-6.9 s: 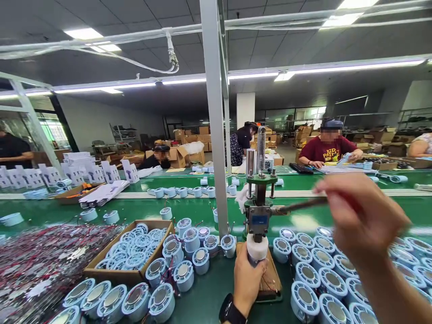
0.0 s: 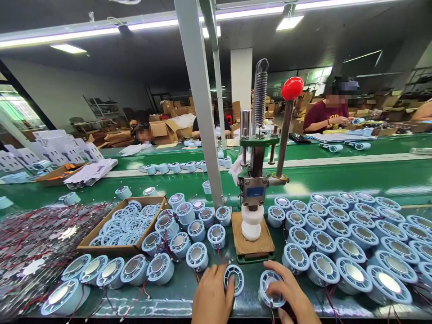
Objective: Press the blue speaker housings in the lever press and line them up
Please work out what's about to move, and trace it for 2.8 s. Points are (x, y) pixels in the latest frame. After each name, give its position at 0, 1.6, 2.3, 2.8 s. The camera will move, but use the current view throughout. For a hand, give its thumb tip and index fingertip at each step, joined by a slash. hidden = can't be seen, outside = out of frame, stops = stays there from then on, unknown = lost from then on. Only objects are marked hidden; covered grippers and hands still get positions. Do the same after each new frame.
press lever with red knob: (286, 129) (286, 129) (287, 120) (327, 171)
blue speaker housing: (272, 288) hidden (251, 225) (252, 227)
right hand: (282, 308)/(266, 297) (283, 257)/(261, 224) (343, 56)/(288, 72) (372, 163)/(337, 169)

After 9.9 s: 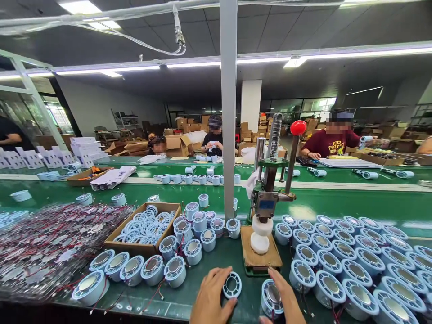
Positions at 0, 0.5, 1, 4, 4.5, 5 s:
blue speaker housing: (273, 298) (257, 289) (250, 276) (232, 240) stops
blue plastic ring cover: (232, 285) (255, 290) (248, 278) hidden hidden hidden
blue speaker housing: hidden hidden hidden (274, 292) (278, 292) (263, 292)
blue plastic ring cover: hidden hidden hidden (223, 278) (225, 292) (263, 286)
left hand: (228, 303)/(231, 271) (250, 309)/(251, 266) (250, 276)/(242, 254) (213, 285)/(218, 285) (227, 302)/(222, 272) (259, 309)/(242, 261)
right hand: (266, 301)/(265, 276) (259, 304)/(262, 272) (279, 280)/(263, 247) (293, 315)/(267, 301) (276, 304)/(270, 275) (268, 305)/(269, 271)

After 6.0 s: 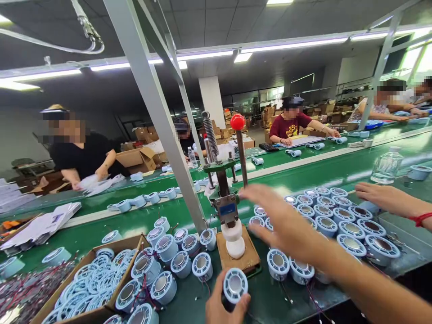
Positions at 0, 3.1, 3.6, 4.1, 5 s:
blue speaker housing: (235, 288) (187, 293) stops
blue speaker housing: hidden hidden hidden (264, 305) (246, 313)
blue plastic ring cover: hidden hidden (109, 262) (215, 320) (245, 308)
left hand: (237, 283)/(224, 264) (128, 281)/(125, 271) (110, 251)/(107, 259) outside outside/(237, 283)

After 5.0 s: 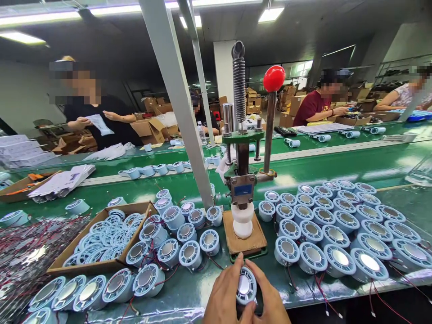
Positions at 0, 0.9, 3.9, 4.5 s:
blue speaker housing: (245, 287) hidden (207, 264) (207, 264)
blue speaker housing: hidden hidden (256, 292) (259, 276)
blue plastic ring cover: hidden hidden (104, 227) (94, 234)
right hand: (252, 303)/(245, 265) (273, 212)/(258, 186) (258, 320)/(240, 303) (254, 298)/(249, 291)

